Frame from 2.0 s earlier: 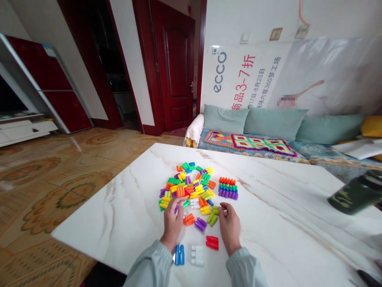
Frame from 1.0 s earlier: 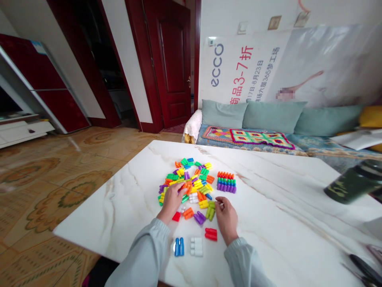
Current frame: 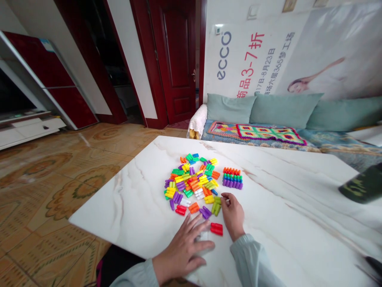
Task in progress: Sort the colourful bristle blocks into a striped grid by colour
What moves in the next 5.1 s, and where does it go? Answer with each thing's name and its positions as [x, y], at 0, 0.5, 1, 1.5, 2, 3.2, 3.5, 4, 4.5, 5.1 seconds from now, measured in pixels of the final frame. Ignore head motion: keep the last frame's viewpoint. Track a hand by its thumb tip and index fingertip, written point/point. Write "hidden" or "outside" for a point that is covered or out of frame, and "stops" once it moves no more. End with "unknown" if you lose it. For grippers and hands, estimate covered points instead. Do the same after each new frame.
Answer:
red two-peg block: [217, 229] [217, 229] [217, 229] [217, 229] [206, 223] [218, 215] [215, 211] [231, 196] [226, 187] [225, 186]
red two-peg block: hidden hidden hidden hidden hidden [199, 204] [206, 208] stops
white three-peg block: [202, 237] hidden hidden hidden [190, 218] hidden hidden hidden hidden hidden
blue two-peg block: hidden hidden hidden [186, 226] [183, 224] [178, 222] stops
purple block: [205, 212] [201, 206] stops
orange two-peg block: [194, 208] [192, 200] stops
left hand: [205, 264]/[214, 247] [190, 226]/[200, 231] [195, 228]/[202, 218] [195, 223]/[197, 222] [193, 218]/[197, 214] [203, 207]/[199, 202] [211, 212]/[208, 207] [208, 210]/[210, 205] stops
right hand: [223, 198]/[222, 196] [224, 198]/[222, 196] [224, 198]/[222, 196] [222, 206]/[222, 206] [206, 224]/[202, 219] [214, 214]/[215, 212] [217, 212]/[216, 208] [232, 197]/[233, 196] [228, 188]/[228, 188] [229, 187]/[230, 186]

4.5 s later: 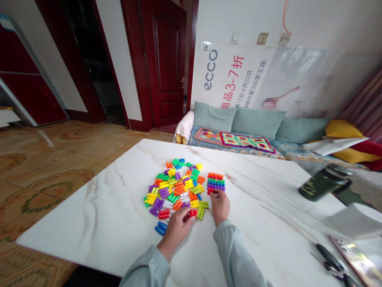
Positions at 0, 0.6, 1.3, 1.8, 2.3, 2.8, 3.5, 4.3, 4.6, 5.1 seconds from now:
red two-peg block: [192, 213] [192, 213] [199, 210] [217, 192] stops
red two-peg block: [164, 214] [164, 214] [164, 214] [164, 214] [164, 214] [164, 215] [191, 217] [209, 202] [227, 196] [222, 194]
left hand: [193, 215]/[194, 211] [193, 216]/[195, 211] [192, 217]/[193, 203] [192, 218]/[194, 208] [193, 218]/[197, 215] [160, 217]/[169, 212] [188, 216]/[193, 217] [181, 217]/[183, 199] [179, 214]/[182, 200] [179, 214]/[182, 200]
right hand: [213, 192]/[212, 192] [213, 191]/[214, 190] [203, 210]/[202, 208] [218, 193]/[219, 192] [212, 200]/[212, 201] [206, 204]/[205, 206] [190, 222]/[188, 213] [208, 203]/[210, 202] [226, 196]/[227, 196] [224, 193]/[225, 192]

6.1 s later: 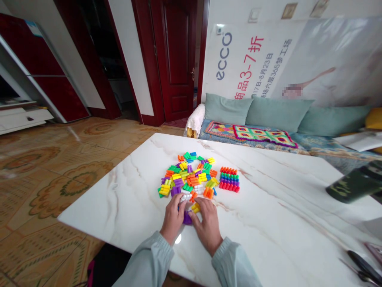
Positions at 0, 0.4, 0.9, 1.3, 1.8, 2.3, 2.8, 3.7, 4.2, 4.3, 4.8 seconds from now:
white three-peg block: [186, 199] [195, 205] [194, 206] [226, 190] stops
left hand: [184, 200]/[186, 195] [191, 207]/[196, 202] [193, 210]/[196, 203] [193, 211]/[196, 205] [192, 210]/[196, 204] [190, 206]/[193, 198] [182, 197]/[188, 190] [184, 198]/[189, 192] [186, 196]/[189, 192] stops
right hand: [191, 212]/[192, 201] [197, 209]/[195, 206] [199, 209]/[195, 206] [228, 194]/[229, 192] [228, 192]/[227, 191] [227, 194]/[227, 194] [208, 206]/[210, 215] stops

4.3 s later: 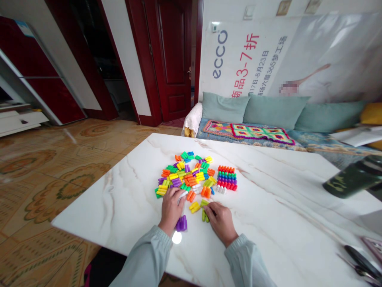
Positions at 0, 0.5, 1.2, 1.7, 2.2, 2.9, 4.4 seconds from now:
white three-peg block: [198, 188] [198, 188] [196, 188] [197, 186] [189, 195] [217, 189] [232, 193]
right hand: [205, 206]/[208, 215] [205, 206]/[208, 215] [201, 192]/[197, 183] [201, 190]/[200, 184] [192, 192]/[188, 199] [216, 192]/[219, 187] [235, 191]/[240, 191]

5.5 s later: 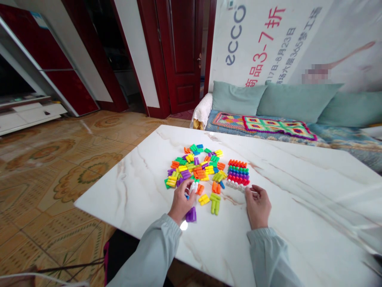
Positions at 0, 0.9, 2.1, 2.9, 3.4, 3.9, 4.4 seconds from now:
white two-peg block: [194, 187] [202, 191] [229, 190] stops
left hand: [193, 190]/[194, 182] [199, 193]/[200, 186] [195, 190]/[198, 187] [195, 193]/[198, 190] [196, 193]/[199, 191] [193, 189]/[197, 188] [189, 171]/[193, 164]
right hand: [247, 187]/[251, 186] [204, 192]/[203, 190] [227, 194]/[227, 198] [222, 197]/[223, 204] stops

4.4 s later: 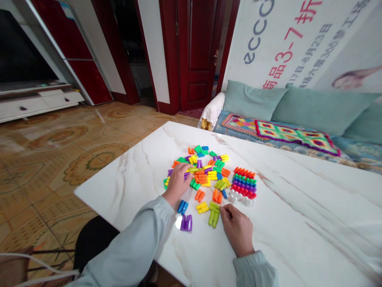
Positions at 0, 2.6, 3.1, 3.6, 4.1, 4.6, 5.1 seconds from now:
purple block: [186, 222] [186, 222] [186, 222] [186, 222] [187, 215] stops
lime two-peg block: [214, 218] [214, 218] [214, 218] [214, 218] [208, 224] stops
lime two-peg block: [215, 207] [215, 207] [215, 207] [215, 207] [208, 202] stops
right hand: [223, 207]/[222, 213] [223, 208]/[222, 212] [222, 207]/[222, 212] [221, 208]/[221, 212] [213, 210]/[212, 211] [221, 187]/[217, 183] [231, 181]/[230, 179]

